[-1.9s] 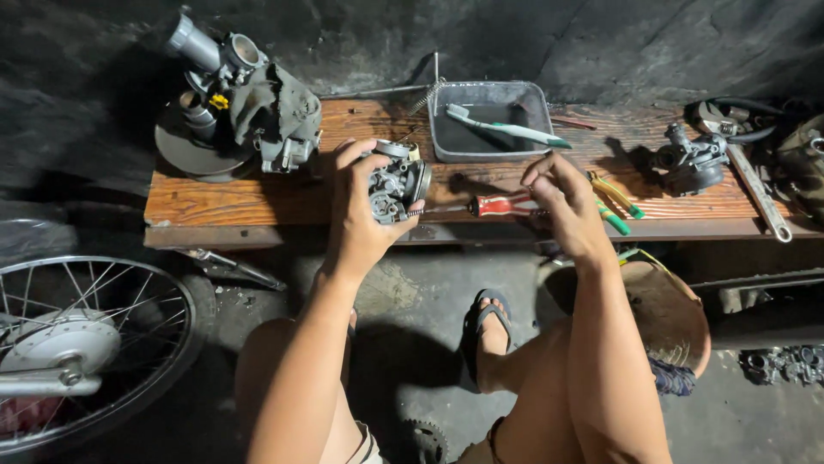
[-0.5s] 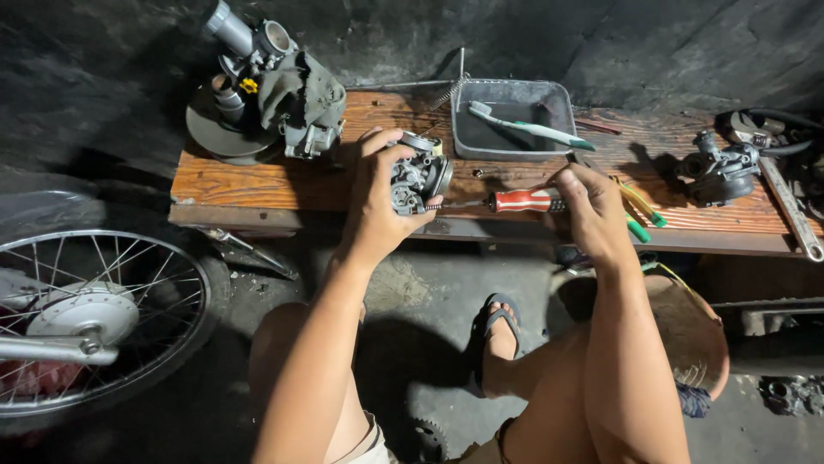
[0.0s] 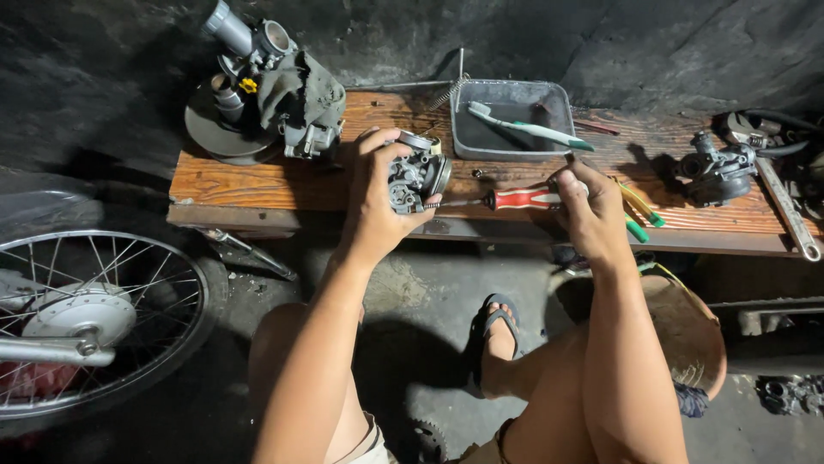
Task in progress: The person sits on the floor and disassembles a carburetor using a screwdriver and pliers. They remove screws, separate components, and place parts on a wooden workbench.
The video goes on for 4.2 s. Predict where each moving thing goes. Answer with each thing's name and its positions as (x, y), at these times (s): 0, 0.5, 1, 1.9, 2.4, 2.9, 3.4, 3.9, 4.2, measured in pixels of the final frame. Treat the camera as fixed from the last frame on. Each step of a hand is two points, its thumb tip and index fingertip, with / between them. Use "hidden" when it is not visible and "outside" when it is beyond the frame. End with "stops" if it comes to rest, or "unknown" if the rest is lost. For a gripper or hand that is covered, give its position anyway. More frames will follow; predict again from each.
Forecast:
right hand: (567, 175)/(554, 188) (563, 178)/(553, 182) (550, 188)/(544, 167) (552, 199)/(547, 174) (554, 196)/(544, 172) (555, 201)/(547, 171) (557, 192)/(544, 189) (551, 186)/(544, 172) (560, 193)/(537, 174)

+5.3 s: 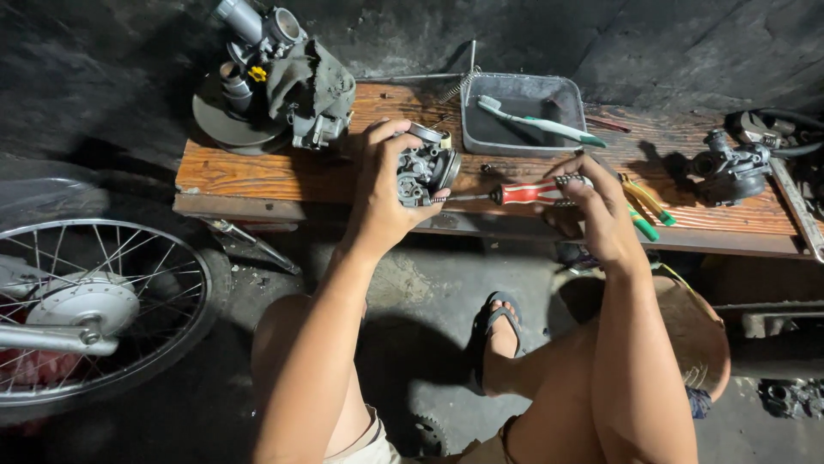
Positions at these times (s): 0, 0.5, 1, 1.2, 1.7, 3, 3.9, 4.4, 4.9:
right hand: (566, 185)/(550, 182) (579, 173)/(566, 169) (569, 190)/(557, 161) (562, 192)/(558, 170) (573, 170)/(556, 164) (554, 192)/(548, 187) (562, 191)/(559, 170) (564, 178)/(553, 193) (558, 189)/(553, 185)

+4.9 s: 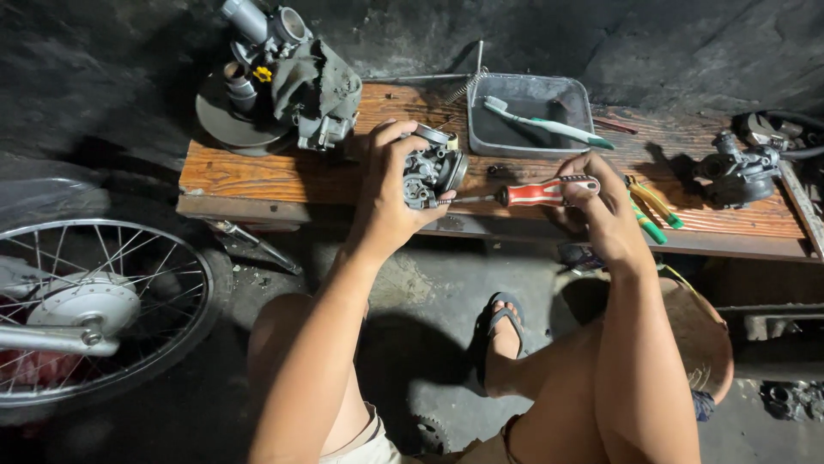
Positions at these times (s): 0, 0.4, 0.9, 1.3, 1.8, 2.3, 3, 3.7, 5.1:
right hand: (564, 191)/(558, 187) (567, 185)/(556, 200) (558, 194)/(555, 192) (559, 195)/(554, 195) (560, 186)/(557, 184) (563, 189)/(553, 186) (568, 185)/(561, 181) (573, 177)/(558, 191) (558, 201)/(553, 197)

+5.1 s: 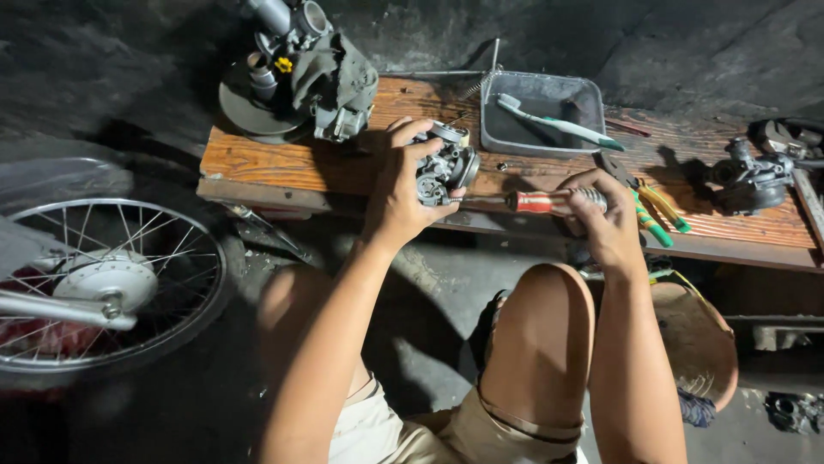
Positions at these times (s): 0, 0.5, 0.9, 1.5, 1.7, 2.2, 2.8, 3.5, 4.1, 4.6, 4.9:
small silver carburetor body: (444, 166) (445, 168) (446, 167) (445, 168) (445, 166) (445, 167) (445, 168) (444, 167) (446, 165) (439, 206) (434, 217)
screwdriver with stars-and-stripes handle: (537, 202) (539, 201) (540, 196) (539, 196) (539, 198) (536, 196) (536, 195) (536, 194) (537, 195) (529, 248) (529, 258)
left hand: (464, 190)/(440, 145) (462, 188)/(440, 144) (464, 190)/(442, 146) (465, 190)/(444, 146) (464, 188)/(441, 146) (465, 188)/(442, 146) (466, 196)/(442, 147) (465, 188)/(441, 147) (464, 185)/(442, 146) (453, 231)/(434, 191) (454, 246)/(430, 196)
right hand: (566, 201)/(562, 197) (572, 198)/(569, 185) (575, 192)/(571, 173) (568, 196)/(565, 172) (581, 181)/(571, 177) (568, 189)/(562, 177) (565, 195)/(553, 180) (572, 191)/(567, 172) (580, 179)/(569, 174) (558, 251)/(563, 234) (559, 275)/(565, 244)

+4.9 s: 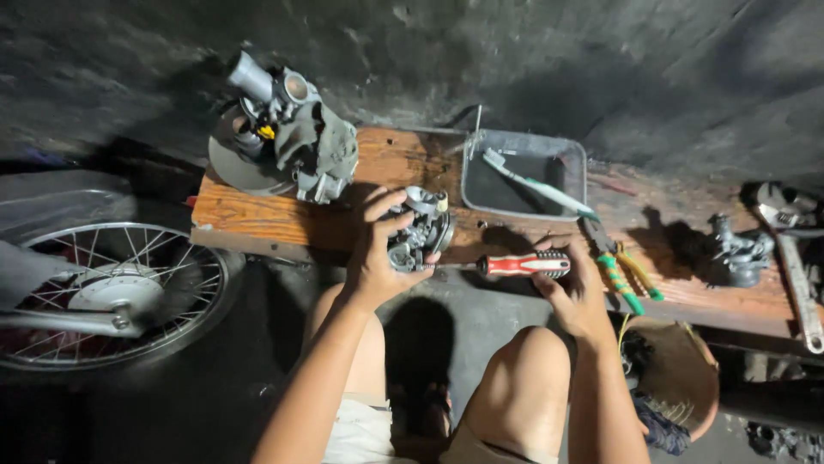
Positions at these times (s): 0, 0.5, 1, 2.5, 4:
small silver carburetor body: (420, 231) (432, 191) (431, 177) stops
screwdriver with stars-and-stripes handle: (509, 266) (521, 221) (516, 207) stops
left hand: (439, 257)/(415, 212) (448, 213)/(428, 175) (449, 197)/(424, 159) stops
right hand: (536, 280)/(541, 251) (548, 233)/(552, 204) (547, 195)/(543, 200) (533, 213)/(531, 199) (538, 204)/(538, 200)

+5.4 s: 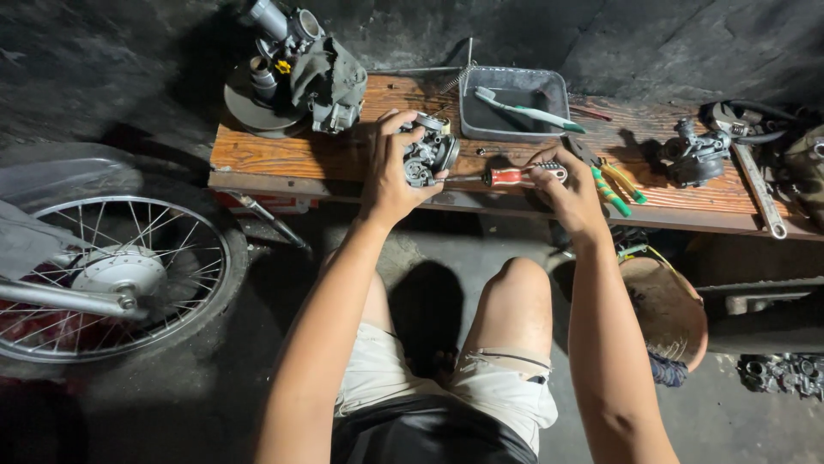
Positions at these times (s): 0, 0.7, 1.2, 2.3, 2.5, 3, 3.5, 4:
left hand: (446, 169)/(424, 134) (446, 168)/(419, 131) (445, 169)/(421, 131) (445, 167)/(422, 133) (445, 168)/(421, 132) (446, 166)/(419, 130) (439, 157)/(410, 116) (442, 166)/(407, 119)
right hand: (533, 170)/(531, 169) (535, 160)/(534, 174) (535, 163)/(533, 170) (530, 173)/(530, 172) (534, 161)/(533, 176) (538, 161)/(534, 172) (536, 170)/(542, 152) (526, 191)/(535, 167)

